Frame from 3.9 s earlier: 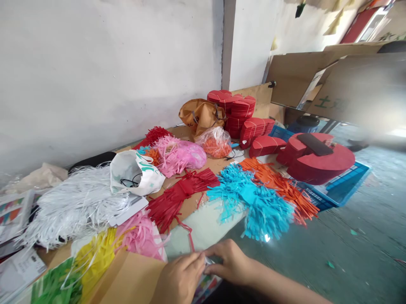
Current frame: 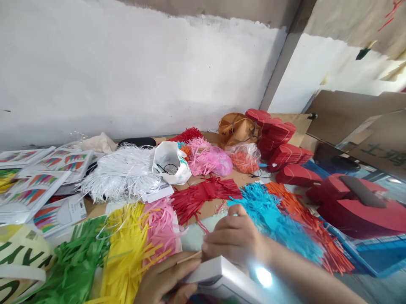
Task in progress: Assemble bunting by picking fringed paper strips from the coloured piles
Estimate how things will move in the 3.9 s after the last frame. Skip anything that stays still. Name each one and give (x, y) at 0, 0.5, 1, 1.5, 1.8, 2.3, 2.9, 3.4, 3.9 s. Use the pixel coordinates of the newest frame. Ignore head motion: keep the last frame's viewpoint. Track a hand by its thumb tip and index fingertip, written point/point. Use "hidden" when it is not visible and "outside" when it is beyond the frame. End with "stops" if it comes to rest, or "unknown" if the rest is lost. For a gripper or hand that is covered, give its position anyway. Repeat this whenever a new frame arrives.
tan cardboard sheet: (187, 258) (195, 244) (205, 236) (222, 235) (227, 240) (221, 234) (224, 239) (221, 235) (225, 233)
white card with bunting picture: (219, 285) (216, 273) (218, 267) (224, 262) (231, 264) (224, 266) (228, 265) (226, 261) (228, 258)
right hand: (216, 256)/(202, 250) (219, 228)/(214, 229) (218, 247)/(225, 207) (231, 247)/(240, 216) (237, 255)/(247, 224) (242, 269)/(239, 263) (228, 262)/(225, 269) (222, 255)/(222, 261) (225, 254)/(224, 262)

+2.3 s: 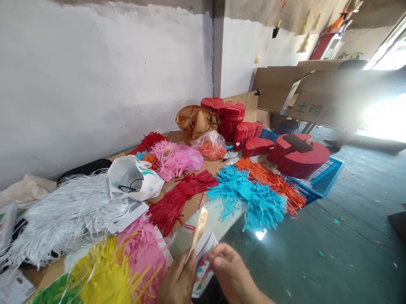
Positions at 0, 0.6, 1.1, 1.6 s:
white card with bunting picture: (204, 262) (208, 258) (206, 255) (207, 252)
right hand: (216, 257)/(216, 252) (205, 257)/(207, 264) (200, 253)/(203, 258) (202, 251)/(205, 257)

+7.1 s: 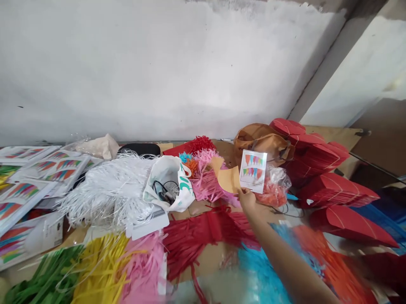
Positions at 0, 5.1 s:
tan cardboard sheet: (227, 177) (214, 175)
right hand: (236, 184)/(237, 189) outside

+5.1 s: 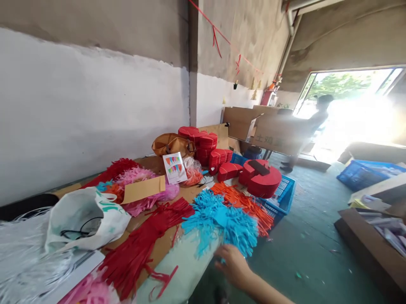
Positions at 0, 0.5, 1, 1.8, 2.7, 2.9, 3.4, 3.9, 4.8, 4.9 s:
orange fringed paper strip: hidden hidden hidden hidden (240, 191) (240, 195) (235, 192) (236, 192) (184, 241) (183, 263)
right hand: (216, 263)/(212, 260) (222, 263)/(221, 268) (243, 206)/(240, 209) (238, 187)/(236, 189) (241, 192)/(238, 192) (243, 192)/(239, 191) (238, 193)/(236, 188) (236, 185)/(237, 188) (193, 265)/(189, 272) (188, 280)/(185, 287)

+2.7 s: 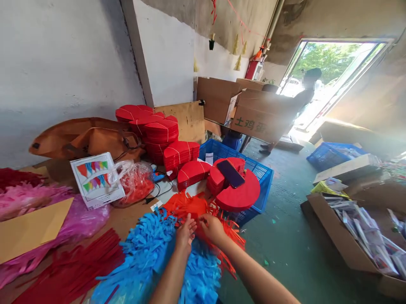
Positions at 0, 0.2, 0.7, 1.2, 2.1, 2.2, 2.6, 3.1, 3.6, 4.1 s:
orange fringed paper strip: (200, 221) (201, 223) (195, 220) (194, 222) outside outside outside outside outside outside
right hand: (201, 224)/(197, 223) (206, 221)/(199, 218) (197, 225)/(196, 215) (195, 211)/(197, 216) outside outside outside outside outside outside

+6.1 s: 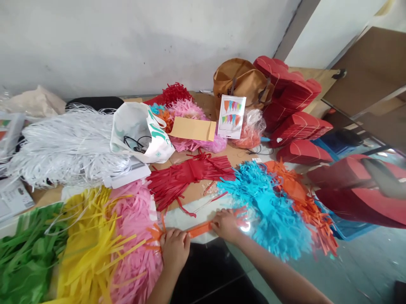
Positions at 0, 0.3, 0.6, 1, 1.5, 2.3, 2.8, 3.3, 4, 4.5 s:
orange fringed paper strip: (199, 230) (199, 228) (197, 230) (198, 231) (201, 230) (203, 230) (202, 234) (205, 232) (202, 242) (211, 288)
left hand: (186, 233)/(187, 238) (187, 231)/(186, 238) (189, 234)/(194, 231) (188, 237)/(194, 235) (188, 234)/(189, 238) (198, 233)/(201, 232) (190, 239)/(193, 241) (193, 237)/(199, 233) (200, 246)/(205, 245) (200, 269)/(203, 261)
right hand: (212, 223)/(215, 227) (211, 220)/(216, 224) (206, 230)/(206, 231) (206, 230)/(204, 232) (215, 223)/(217, 225) (207, 229)/(207, 229) (216, 229)/(217, 229) (215, 225)/(216, 225) (204, 246)/(204, 249) (204, 263)/(209, 263)

